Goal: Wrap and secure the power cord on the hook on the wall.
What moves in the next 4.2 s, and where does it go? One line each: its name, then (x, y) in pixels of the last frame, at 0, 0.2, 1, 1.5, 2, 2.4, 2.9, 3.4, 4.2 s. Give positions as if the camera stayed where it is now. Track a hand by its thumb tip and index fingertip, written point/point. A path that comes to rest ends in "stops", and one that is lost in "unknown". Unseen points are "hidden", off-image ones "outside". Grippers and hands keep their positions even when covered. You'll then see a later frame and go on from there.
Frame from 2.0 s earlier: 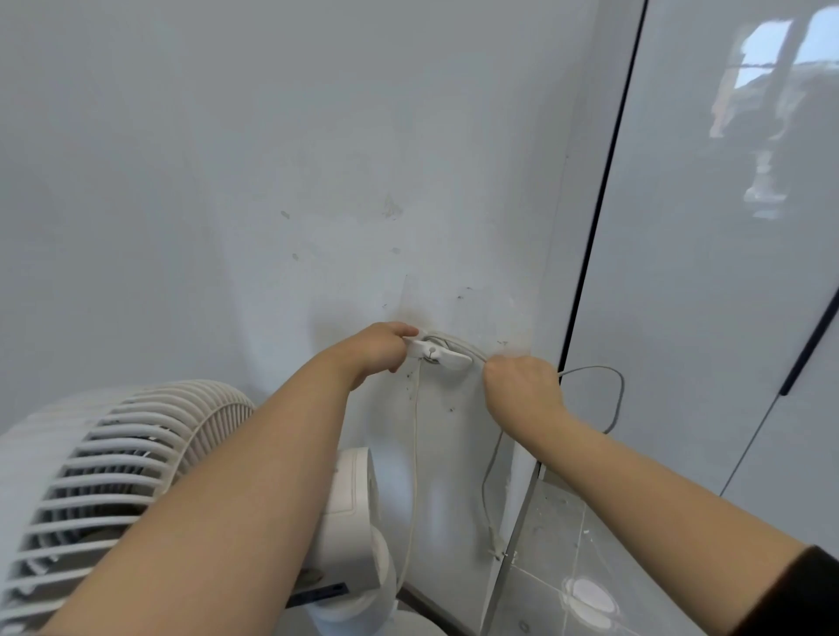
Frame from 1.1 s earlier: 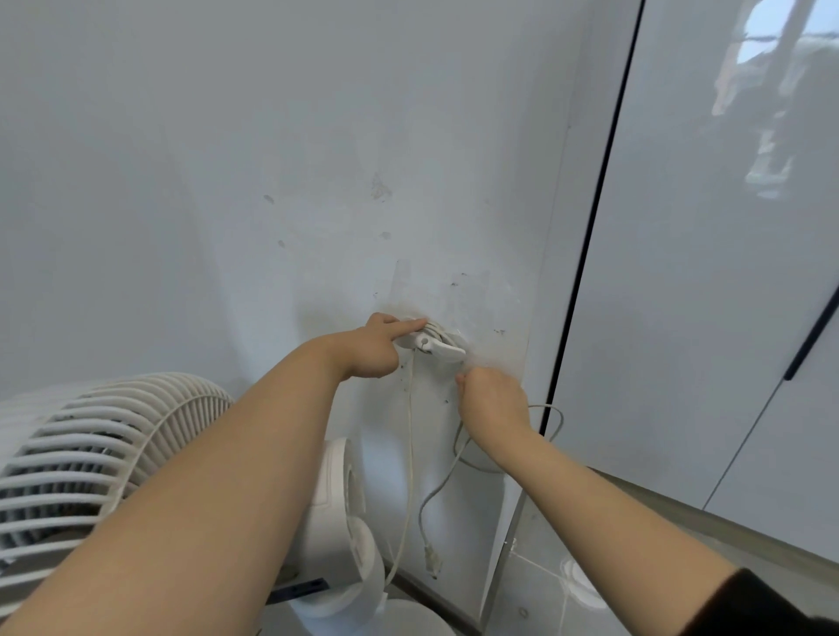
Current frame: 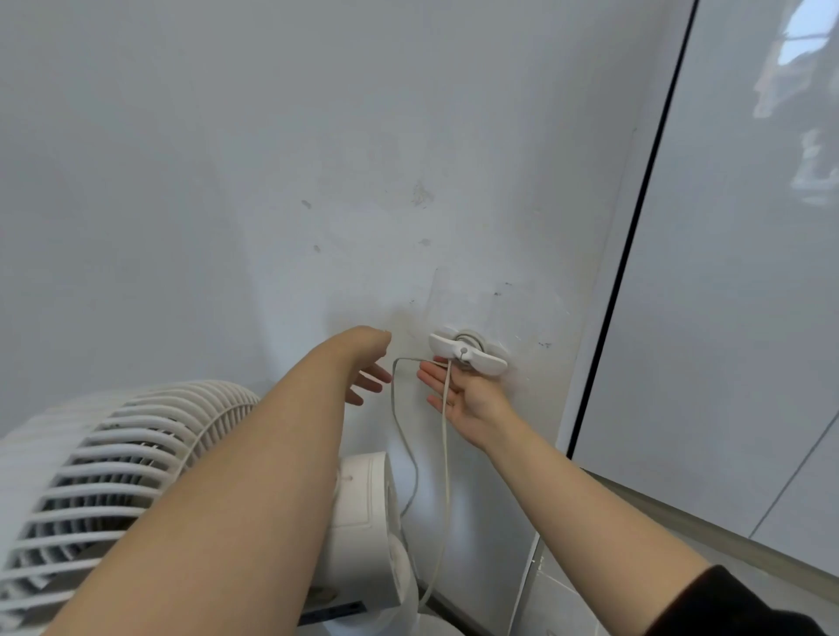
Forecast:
white power cord with plug: (446, 367) (448, 366) (447, 364) (449, 363) (446, 365) (447, 369) (437, 335) (431, 314) (446, 296)
left hand: (386, 336)/(385, 357) (390, 317)/(398, 350) (394, 300)/(412, 335) (397, 292)/(412, 317) (391, 280)/(416, 303) (397, 271)/(424, 294) (400, 269)/(423, 282) (395, 271)/(411, 262) (419, 310)/(429, 305)
right hand: (448, 361)/(431, 357) (447, 363)/(427, 350) (455, 380)/(446, 375) (493, 342)/(486, 344) (479, 365)/(460, 337) (465, 365)/(457, 354) (465, 363)/(461, 362) (428, 347)/(455, 360) (481, 323)/(473, 319)

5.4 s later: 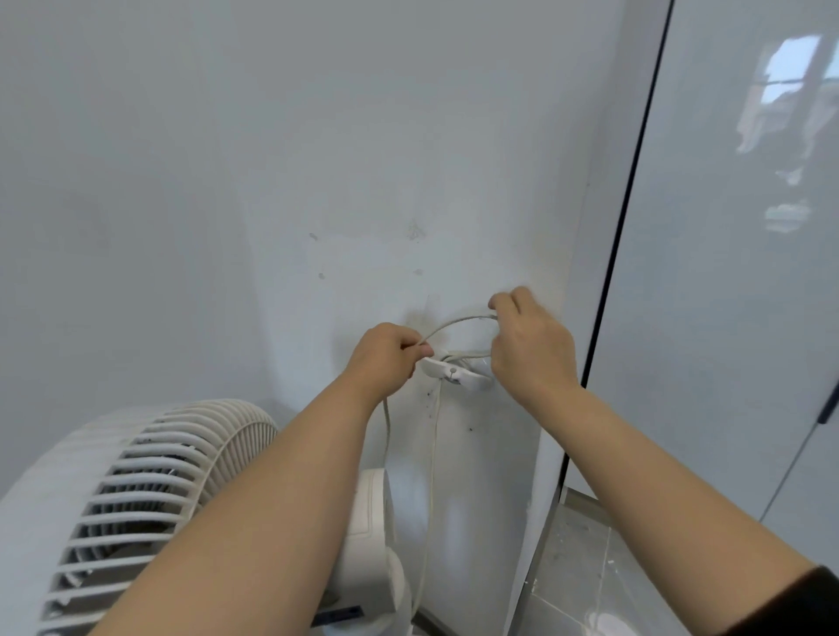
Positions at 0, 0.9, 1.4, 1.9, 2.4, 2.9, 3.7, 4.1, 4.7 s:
white power cord with plug: (459, 354) (477, 365) (477, 378) (505, 389) (475, 405) (462, 363) (468, 356) (475, 360) (464, 363)
left hand: (426, 344)/(425, 364) (446, 324)/(452, 348) (364, 292)/(396, 334) (435, 405)/(455, 394) (438, 374)/(449, 357) (441, 377)/(450, 356) (439, 381)/(453, 352) (433, 388)/(454, 354) (425, 390)/(456, 358)
right hand: (516, 342)/(503, 321) (522, 281)/(534, 311) (576, 254)/(561, 280) (539, 308)/(528, 316) (513, 369)/(485, 378) (486, 398)/(493, 411) (491, 369)/(508, 379) (516, 366)/(518, 371) (496, 391)/(499, 408)

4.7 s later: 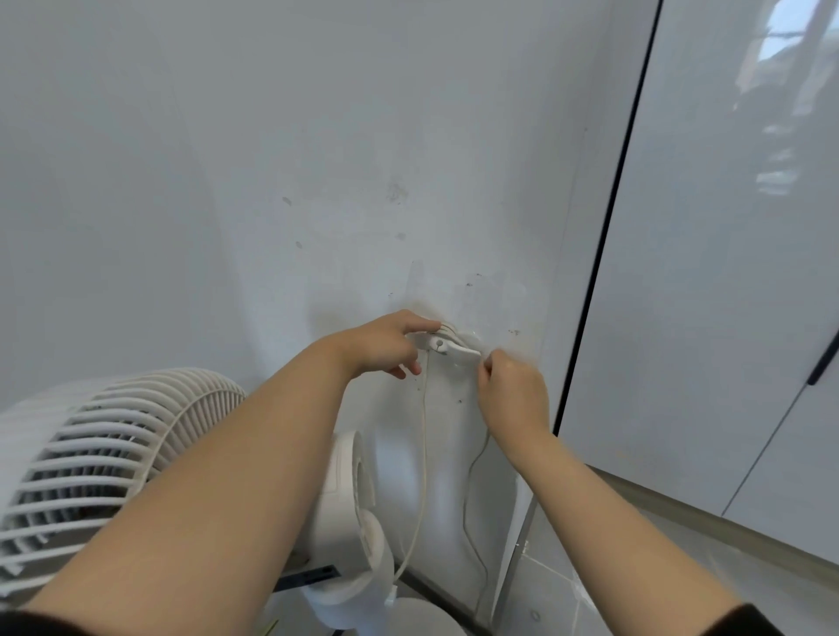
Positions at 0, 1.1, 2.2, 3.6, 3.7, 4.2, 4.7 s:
white power cord with plug: (452, 333) (423, 356) (427, 351) (423, 354) (423, 354) (419, 320) (431, 294)
left hand: (411, 362)/(443, 327) (368, 327)/(379, 343) (376, 280)/(404, 334) (388, 285)/(406, 294) (387, 287)/(406, 293) (376, 269)/(401, 261) (374, 269)/(362, 241)
right hand: (486, 361)/(489, 379) (427, 373)/(416, 355) (450, 369)/(439, 369) (462, 379)/(442, 332) (463, 379)/(441, 337) (440, 346)/(445, 352) (437, 300)/(444, 309)

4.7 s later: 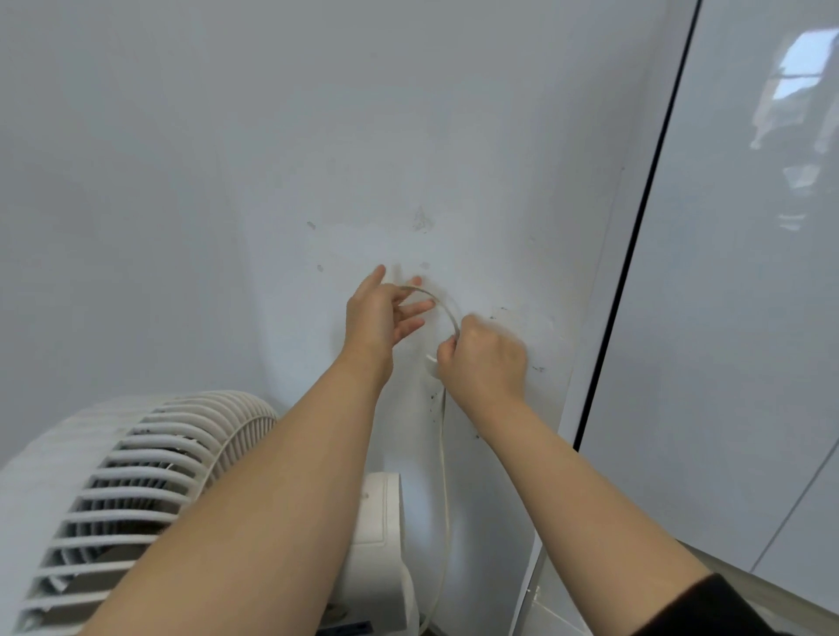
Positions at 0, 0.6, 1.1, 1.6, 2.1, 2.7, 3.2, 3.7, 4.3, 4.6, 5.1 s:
white power cord with plug: (454, 325) (437, 317) (423, 324) (411, 347) (410, 314) (443, 356) (489, 410) (501, 380) (484, 357) (483, 369) (469, 366)
left hand: (397, 298)/(385, 268) (370, 326)/(359, 354) (338, 295)/(333, 342) (316, 335)/(341, 367) (317, 308)/(377, 344) (427, 430)/(440, 424) (420, 408)/(436, 408) (428, 380)/(446, 361) (433, 397)/(453, 357) (433, 399)/(455, 356) (425, 403)/(452, 358)
right hand: (459, 331)/(466, 341) (490, 337)/(482, 333) (491, 355)/(476, 347) (490, 355)/(475, 349) (496, 357)/(477, 354) (501, 357)/(478, 361) (497, 360)/(481, 352) (485, 330)/(472, 330) (542, 365)/(534, 367) (528, 441)/(526, 416) (490, 410)/(488, 431)

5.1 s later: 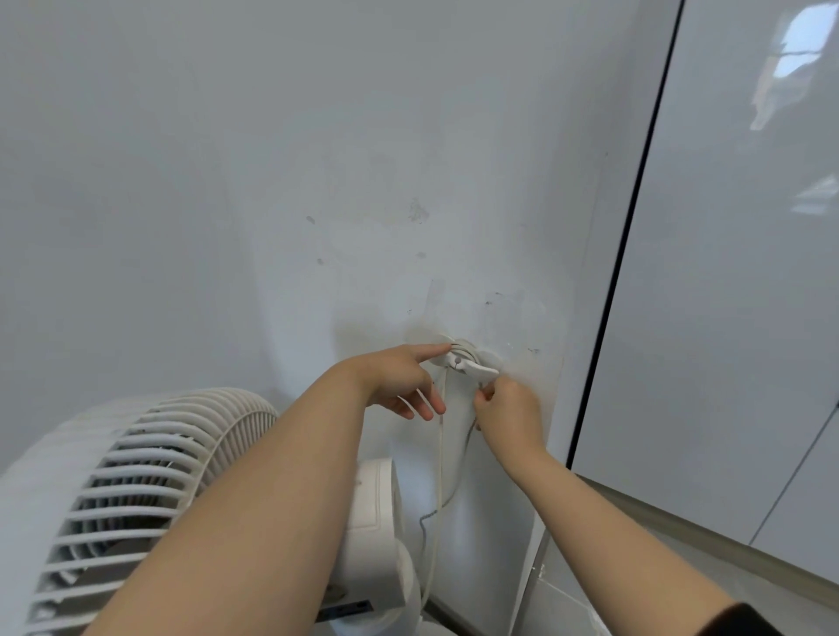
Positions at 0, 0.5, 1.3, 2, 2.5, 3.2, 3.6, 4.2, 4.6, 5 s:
white power cord with plug: (467, 351) (442, 394) (442, 371) (444, 370) (458, 345) (448, 346) (431, 334) (424, 314) (422, 316) (415, 321)
left hand: (425, 386)/(450, 343) (413, 371)/(448, 347) (397, 345)/(401, 366) (392, 306)/(420, 341) (399, 296)/(430, 319) (390, 284)/(415, 297) (379, 281)/(410, 286) (375, 287)/(392, 275) (382, 332)/(395, 328) (383, 373)/(380, 398)
right hand: (488, 393)/(487, 412) (466, 394)/(449, 400) (449, 379)/(442, 369) (455, 379)/(442, 365) (508, 370)/(507, 383) (467, 366)/(456, 351) (445, 337)/(469, 352) (427, 311)/(445, 324) (447, 320)/(459, 335) (464, 320)/(466, 336)

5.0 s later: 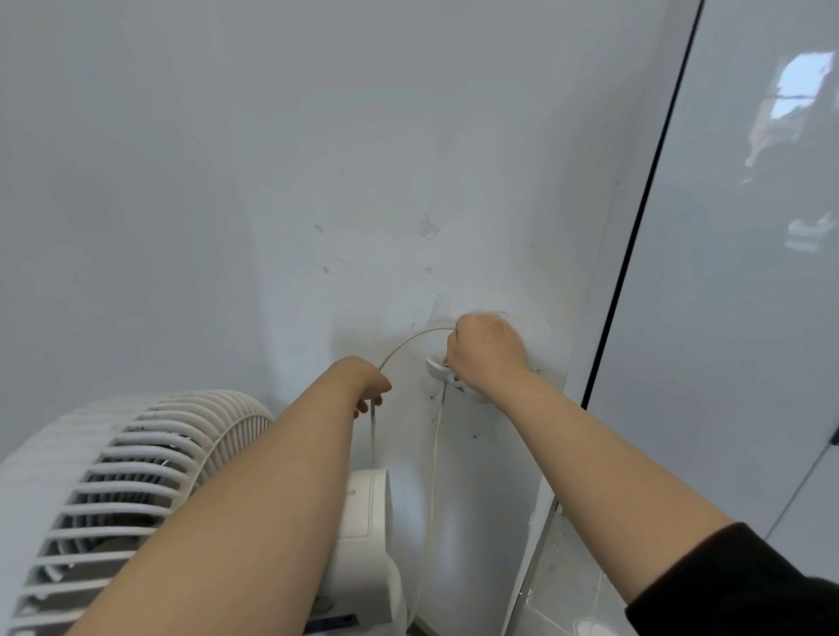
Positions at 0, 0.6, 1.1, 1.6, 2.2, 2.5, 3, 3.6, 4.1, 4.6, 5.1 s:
white power cord with plug: (419, 334) (411, 309) (416, 310) (441, 409) (489, 399) (479, 364) (479, 371) (466, 368) (441, 404) (440, 389) (444, 389)
left hand: (384, 385)/(380, 411) (342, 297)/(353, 328) (420, 375)/(421, 385) (412, 409)/(421, 410) (438, 396)/(439, 357) (434, 391)/(436, 356) (431, 388)/(435, 356) (425, 383)/(435, 359) (389, 377)/(393, 384) (401, 338)/(408, 379) (400, 308)/(415, 344)
right hand: (468, 337)/(470, 353) (469, 337)/(474, 352) (475, 345)/(471, 361) (471, 349)/(461, 337) (493, 360)/(473, 362) (523, 369)/(524, 380) (522, 393)/(516, 403) (490, 412)/(483, 432) (463, 397)/(448, 403) (458, 394)/(444, 384) (486, 410)/(475, 419)

